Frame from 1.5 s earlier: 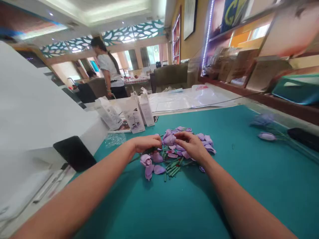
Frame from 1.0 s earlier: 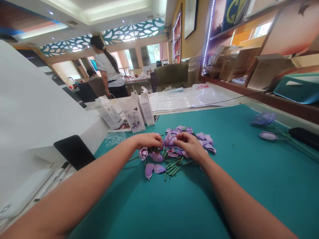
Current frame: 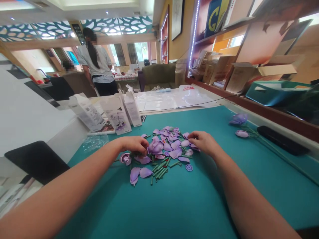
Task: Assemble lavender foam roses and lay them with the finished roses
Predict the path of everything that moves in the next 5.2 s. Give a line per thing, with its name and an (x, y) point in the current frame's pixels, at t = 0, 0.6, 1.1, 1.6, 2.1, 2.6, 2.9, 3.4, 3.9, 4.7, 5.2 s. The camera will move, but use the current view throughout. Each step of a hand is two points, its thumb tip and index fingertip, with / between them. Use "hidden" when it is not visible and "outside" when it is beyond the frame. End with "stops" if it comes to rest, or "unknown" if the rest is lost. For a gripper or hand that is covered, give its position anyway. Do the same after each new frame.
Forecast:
lavender rose with green stem and side bud: (136, 155) (137, 155) (135, 163) (131, 163) (118, 141) (111, 136) (112, 138) (118, 139) (121, 139) (125, 140) (125, 142)
lavender petal: hidden hidden (173, 143) (171, 137) (159, 122) (150, 123) (150, 124) (149, 125) (149, 121) stops
left hand: (146, 157)/(145, 153) (145, 157)/(145, 155) (144, 160)/(148, 157) (141, 162)/(143, 163) (133, 137)/(131, 136) (127, 132)/(126, 129) (129, 131)/(127, 129) (133, 128)/(131, 129) (137, 125)/(134, 126) (140, 125)/(137, 131) (141, 124)/(142, 129)
right hand: (190, 140)/(187, 140) (174, 156)/(173, 156) (173, 144)/(172, 148) (169, 142)/(170, 135) (156, 125)/(161, 128) (149, 125)/(150, 129) (150, 125)/(151, 128) (150, 125)/(152, 128) (154, 120)/(157, 124) (154, 120)/(158, 125) (154, 119)/(158, 127)

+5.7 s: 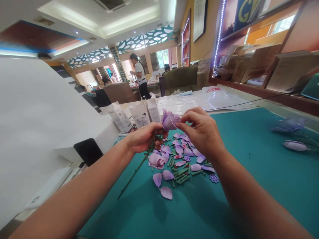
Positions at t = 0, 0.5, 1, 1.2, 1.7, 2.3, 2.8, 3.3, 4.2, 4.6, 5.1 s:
lavender rose with green stem and side bud: (151, 143) (150, 145) (147, 148) (148, 149) (149, 152) (151, 156) (150, 155) (150, 153) (148, 147) (144, 149) (149, 157)
left hand: (164, 127)/(166, 133) (163, 128)/(164, 133) (162, 133)/(160, 134) (163, 135)/(161, 136) (163, 135)/(161, 138) (165, 138)/(163, 143) (164, 144)/(159, 142) (163, 144)/(159, 142) (163, 138)/(160, 140) (159, 138)/(158, 136) (160, 147)/(159, 144)
right hand: (177, 123)/(180, 126) (175, 126)/(181, 130) (173, 129)/(170, 117) (174, 128)/(168, 118) (175, 128)/(169, 112) (174, 131)/(171, 114) (175, 131)/(170, 113) (175, 132)/(165, 116) (179, 127)/(170, 109) (177, 129)/(171, 103) (174, 137)/(169, 117)

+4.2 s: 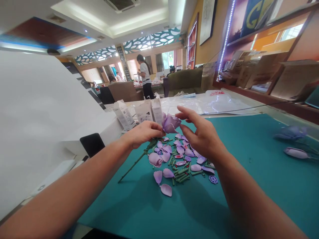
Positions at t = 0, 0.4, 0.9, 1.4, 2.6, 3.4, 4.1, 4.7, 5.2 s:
lavender rose with green stem and side bud: (152, 144) (149, 145) (152, 153) (156, 152) (151, 154) (156, 161) (149, 156) (153, 159) (154, 160)
left hand: (166, 136)/(164, 137) (163, 135)/(163, 133) (163, 144)/(163, 142) (163, 144)/(164, 142) (154, 144)/(155, 141) (160, 150)/(163, 148) (152, 145)/(154, 143) (157, 148)/(159, 147) (157, 148)/(161, 148)
right hand: (183, 126)/(175, 108) (181, 128)/(177, 103) (177, 135)/(174, 117) (168, 134)/(171, 119) (169, 138)/(172, 141) (155, 131)/(155, 135) (189, 150)/(187, 150) (189, 149)/(188, 149) (161, 129)/(164, 130)

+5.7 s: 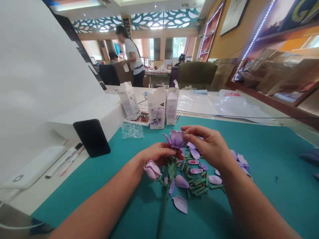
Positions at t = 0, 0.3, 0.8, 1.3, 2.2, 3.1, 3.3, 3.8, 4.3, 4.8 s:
lavender rose with green stem and side bud: (172, 167) (172, 168) (172, 168) (173, 168) (176, 170) (176, 170) (173, 166) (168, 159) (169, 160) (169, 161)
left hand: (179, 154)/(181, 152) (180, 154)/(181, 152) (179, 154)/(181, 153) (178, 150)/(182, 152) (176, 149)/(183, 153) (176, 150)/(183, 154) (174, 147)/(180, 150) (166, 143)/(175, 143) (169, 143)/(176, 144) (169, 144)/(176, 146)
right hand: (184, 136)/(184, 138) (184, 136)/(183, 137) (183, 136)/(182, 137) (184, 136)/(183, 138) (184, 136)/(183, 138) (183, 137)/(183, 140) (196, 131)/(193, 129) (194, 154)/(196, 154) (200, 147)/(199, 148) (201, 125)/(197, 128)

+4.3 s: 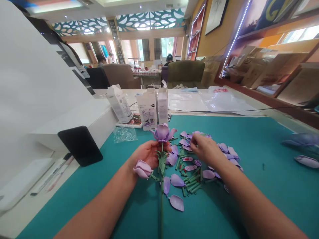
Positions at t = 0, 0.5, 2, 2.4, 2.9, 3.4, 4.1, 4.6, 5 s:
lavender rose with green stem and side bud: (162, 161) (163, 162) (169, 171) (169, 171) (170, 171) (169, 172) (158, 154) (157, 149) (160, 155)
lavender petal: hidden (189, 121) (174, 140) (175, 140) (176, 141) (175, 142) hidden hidden hidden
left hand: (161, 144)/(168, 144) (161, 145)/(169, 146) (170, 148)/(177, 153) (169, 149)/(178, 154) (171, 149)/(178, 153) (171, 150)/(178, 154) (156, 139)/(160, 137) (149, 129)/(155, 125) (152, 126)/(161, 124)
right hand: (193, 144)/(192, 146) (189, 124)/(186, 127) (181, 134)/(181, 139) (181, 135)/(181, 140) (181, 136)/(183, 142) (181, 139)/(184, 143) (175, 146)/(178, 154) (162, 191)/(169, 201) (161, 211)/(167, 217)

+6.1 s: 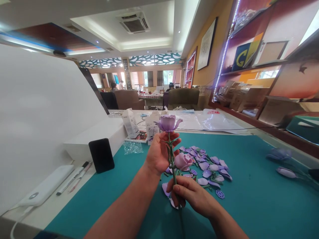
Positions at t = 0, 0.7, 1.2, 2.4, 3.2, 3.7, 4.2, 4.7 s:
lavender rose with green stem and side bud: (171, 154) (174, 154) (180, 144) (184, 144) (183, 144) (185, 144) (187, 142) (191, 149)
left hand: (167, 133)/(173, 133) (170, 132)/(174, 132) (175, 131)/(176, 135) (187, 131)/(188, 137) (190, 134)/(187, 142) (167, 124)/(177, 131) (176, 133)/(177, 136) (160, 109)/(167, 105)
right hand: (171, 185)/(169, 195) (173, 185)/(169, 194) (175, 168)/(176, 177) (184, 171)/(178, 179) (183, 170)/(180, 177) (184, 164)/(183, 172) (186, 163)/(183, 168) (194, 167)/(199, 173)

